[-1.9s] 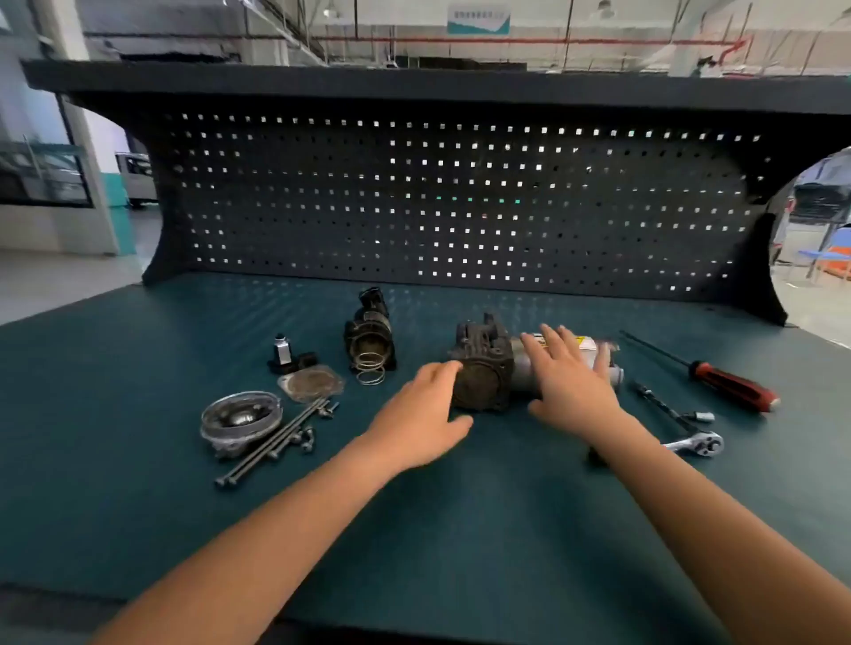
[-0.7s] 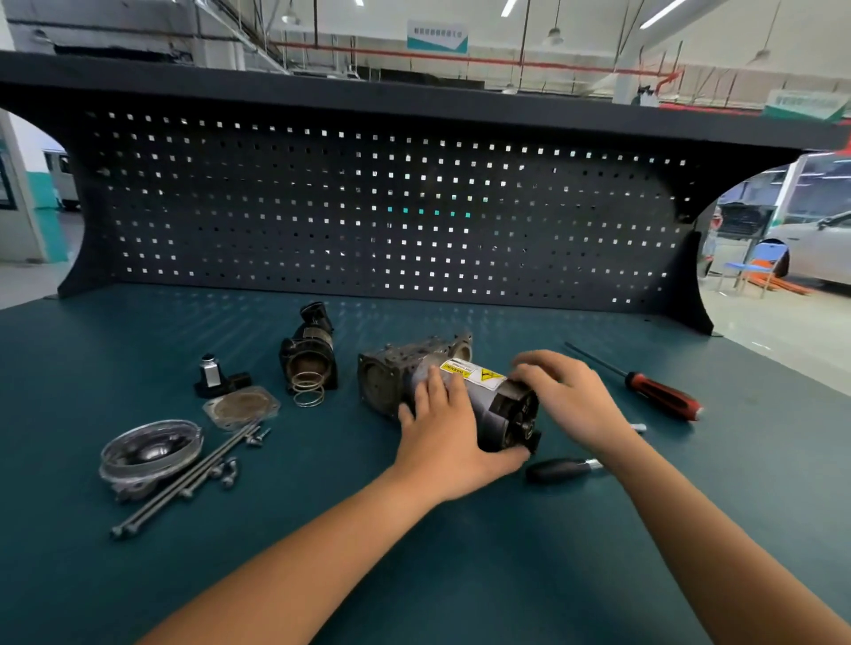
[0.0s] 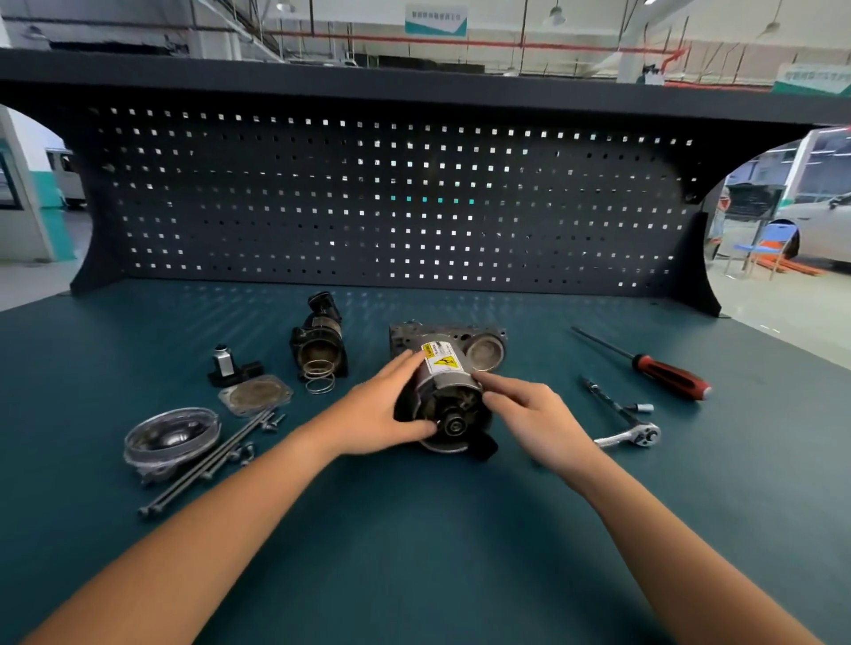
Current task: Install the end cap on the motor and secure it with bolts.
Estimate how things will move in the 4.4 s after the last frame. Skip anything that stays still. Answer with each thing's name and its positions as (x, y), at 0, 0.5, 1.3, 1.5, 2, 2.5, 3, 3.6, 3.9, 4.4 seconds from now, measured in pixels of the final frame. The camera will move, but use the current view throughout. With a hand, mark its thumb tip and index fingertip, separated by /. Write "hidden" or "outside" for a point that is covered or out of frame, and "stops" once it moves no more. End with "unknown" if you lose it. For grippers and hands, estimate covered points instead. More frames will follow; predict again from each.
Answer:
gray motor with yellow warning label: (448, 382) (410, 378) (423, 354) stops
round gray metal end cap: (172, 442) (172, 442) (172, 442) (172, 442) (156, 393) (355, 374) (386, 396) (399, 400) (400, 398) (385, 402)
left hand: (439, 426)/(426, 342) (377, 410)/(373, 349) (318, 389)/(331, 355) (148, 414)/(189, 383) (150, 406)/(156, 392) (319, 338)/(342, 349) (356, 366)/(376, 366) (399, 411)/(393, 371) (369, 404)/(367, 388) (380, 419)/(391, 371)
right hand: (483, 393)/(466, 369) (427, 429)/(414, 380) (425, 411)/(440, 372) (426, 409)/(441, 372) (429, 405)/(442, 362) (439, 409)/(444, 391) (436, 432)/(433, 404) (410, 416)/(423, 394) (413, 406)/(427, 386) (415, 413)/(409, 388)

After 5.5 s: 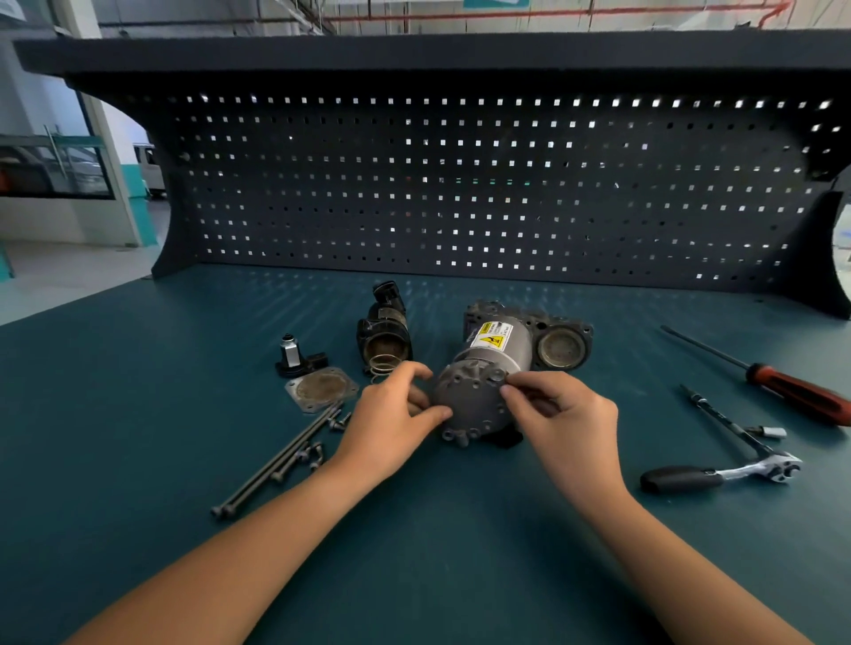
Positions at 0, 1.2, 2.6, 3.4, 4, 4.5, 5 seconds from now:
left hand: (450, 409)/(436, 377) (452, 400)/(441, 383) (477, 429)/(454, 340) (462, 391)/(453, 346) (460, 384)/(449, 344) (473, 400)/(451, 346) (471, 397)/(462, 347)
right hand: (505, 390)/(504, 379) (489, 385)/(497, 353) (482, 428)/(514, 335) (483, 397)/(514, 341) (489, 405)/(520, 357) (496, 385)/(504, 359) (495, 382)/(499, 365)

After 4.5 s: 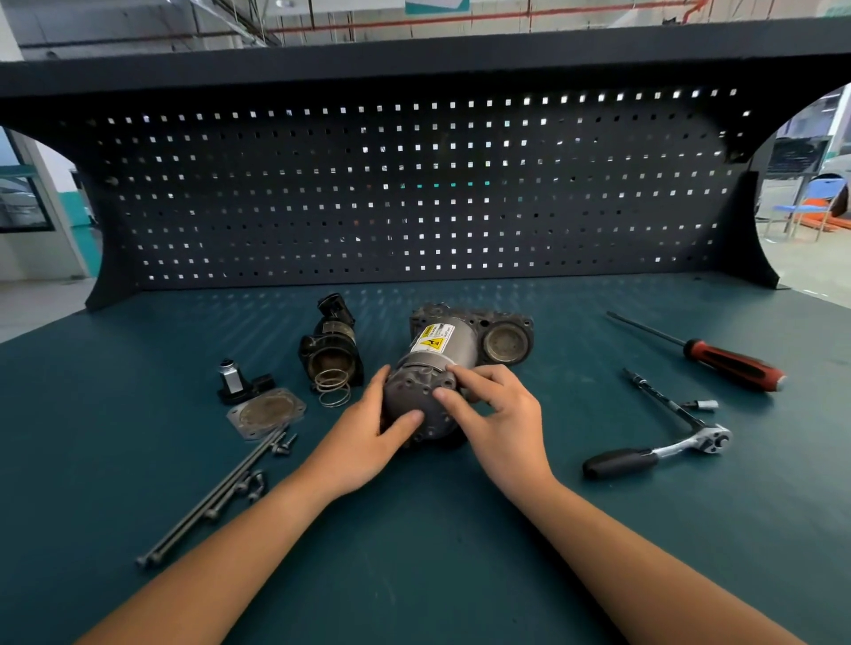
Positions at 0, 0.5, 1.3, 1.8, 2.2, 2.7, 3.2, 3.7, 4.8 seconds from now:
long steel bolt: (209, 495) (209, 495) (209, 495) (209, 495) (179, 471) (407, 498) (414, 465) (444, 395) (461, 363)
left hand: (419, 407)/(395, 354) (417, 405)/(405, 355) (209, 431)/(218, 423) (136, 571)/(148, 565) (111, 516)/(131, 511) (351, 609)/(356, 595) (364, 550)/(389, 553) (435, 413)/(441, 414) (438, 393)/(442, 389)
right hand: (437, 390)/(445, 363) (436, 388)/(439, 370) (439, 412)/(450, 369) (438, 410)/(454, 372) (437, 407)/(459, 372) (438, 403)/(460, 374) (437, 402)/(459, 372) (437, 403)/(458, 370) (425, 406)/(445, 338)

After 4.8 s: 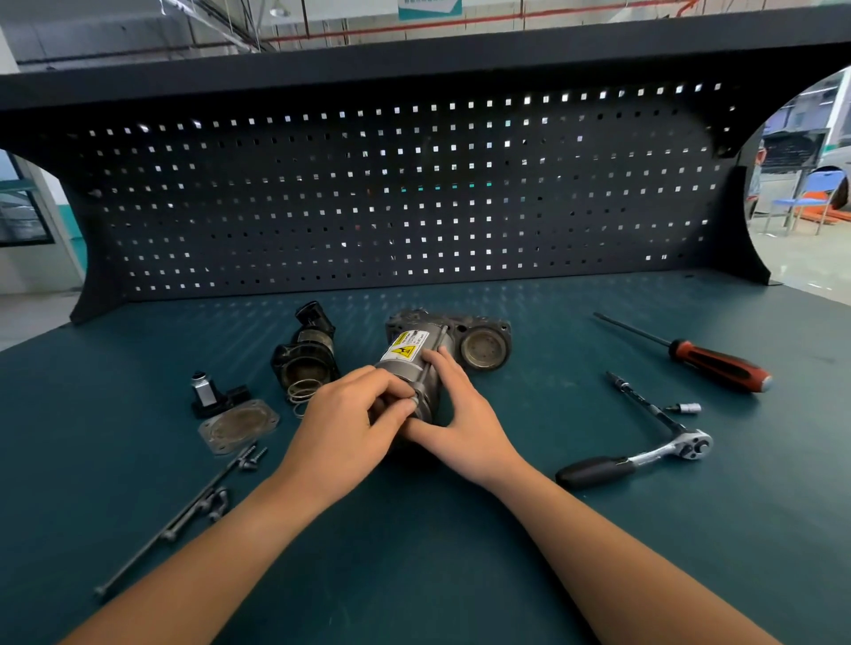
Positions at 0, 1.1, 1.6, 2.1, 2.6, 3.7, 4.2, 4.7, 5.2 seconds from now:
long steel bolt: (175, 519) (175, 519) (175, 519) (175, 519) hidden (145, 485) (198, 462) (218, 444) (198, 441)
small steel screw: hidden hidden hidden hidden hidden (222, 463) (222, 463) (273, 441) (233, 449)
left hand: (406, 404)/(409, 399) (410, 394)/(415, 357) (409, 397)/(418, 369) (413, 412)/(419, 371) (311, 351)/(305, 311) (94, 518)/(104, 507) (157, 479)/(178, 472) (194, 431)/(220, 434) (132, 455)/(164, 451)
right hand: (395, 416)/(416, 345) (398, 420)/(426, 338) (400, 421)/(421, 341) (391, 444)/(423, 342) (392, 453)/(437, 334) (399, 407)/(397, 364) (400, 408)/(399, 363) (399, 408)/(397, 364) (399, 418)/(429, 341)

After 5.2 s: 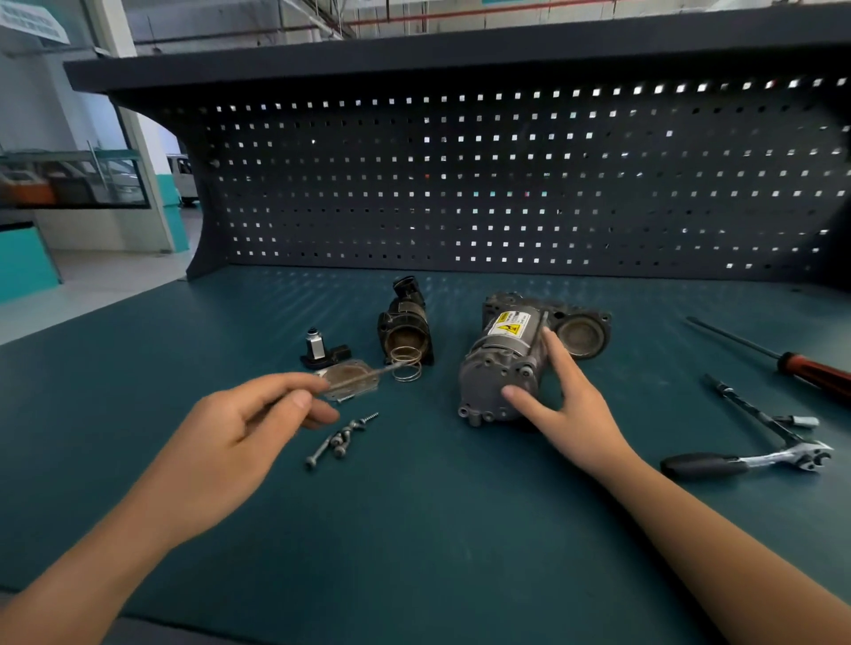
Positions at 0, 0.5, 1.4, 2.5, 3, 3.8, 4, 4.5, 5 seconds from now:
gray motor with yellow warning label: (519, 335) (519, 335) (519, 335) (525, 340) (533, 335) stops
round gray metal end cap: (497, 386) (497, 386) (497, 386) (524, 390) (555, 385) (564, 387) (559, 386) (569, 379) (566, 379)
long steel bolt: (535, 350) (535, 350) (535, 350) (556, 344) (575, 341) (588, 347) (581, 346) (600, 349) (600, 350)
long steel bolt: (362, 378) (427, 445) (435, 452) (489, 402) (521, 401) (518, 395) (519, 394) (520, 379) (520, 378)
left hand: (313, 381)/(331, 382) (374, 487)/(408, 462) (433, 497)/(437, 464) (498, 416)/(479, 408) (534, 411)/(512, 407) (502, 384)/(513, 387) (502, 388)/(513, 384) (517, 382)/(518, 379) (523, 384)/(519, 380)
right hand: (503, 389)/(536, 321) (506, 392)/(537, 328) (507, 394)/(539, 327) (547, 408)/(549, 343) (545, 370)/(562, 329) (556, 356)/(574, 333) (550, 358)/(565, 335) (581, 349)/(576, 359) (576, 349)/(576, 356)

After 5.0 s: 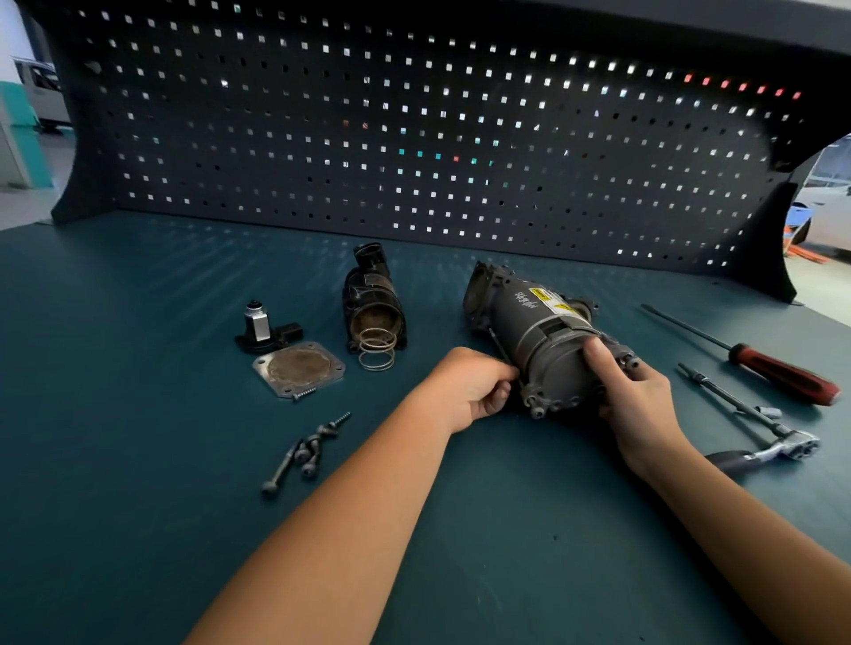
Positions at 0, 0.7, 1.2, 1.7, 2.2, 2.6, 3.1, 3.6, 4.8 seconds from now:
gray motor with yellow warning label: (531, 318) (529, 318) (532, 317) (532, 318) (539, 316) (536, 315) (538, 316) (550, 315) (550, 315)
long steel bolt: (606, 342) (604, 342) (606, 342) (599, 337) (618, 338) (613, 339) (585, 326) (599, 322) (599, 322)
ratchet wrench with extension bar: (763, 456) (763, 456) (763, 456) (763, 456) (763, 456) (763, 456) (763, 456) (763, 456) (756, 353)
left hand: (513, 375)/(513, 371) (501, 365)/(505, 365) (497, 356)/(506, 350) (493, 360)/(509, 353) (535, 399)/(549, 384) (553, 402)/(529, 367) (542, 423)/(520, 304) (538, 422)/(510, 315) (649, 392)/(643, 354)
right hand: (583, 340)/(579, 347) (583, 341)/(577, 349) (582, 344)/(577, 345) (582, 350)/(570, 334) (600, 344)/(577, 341) (597, 345)/(574, 345) (578, 357)/(563, 321) (591, 368)/(613, 325) (759, 342)/(760, 353)

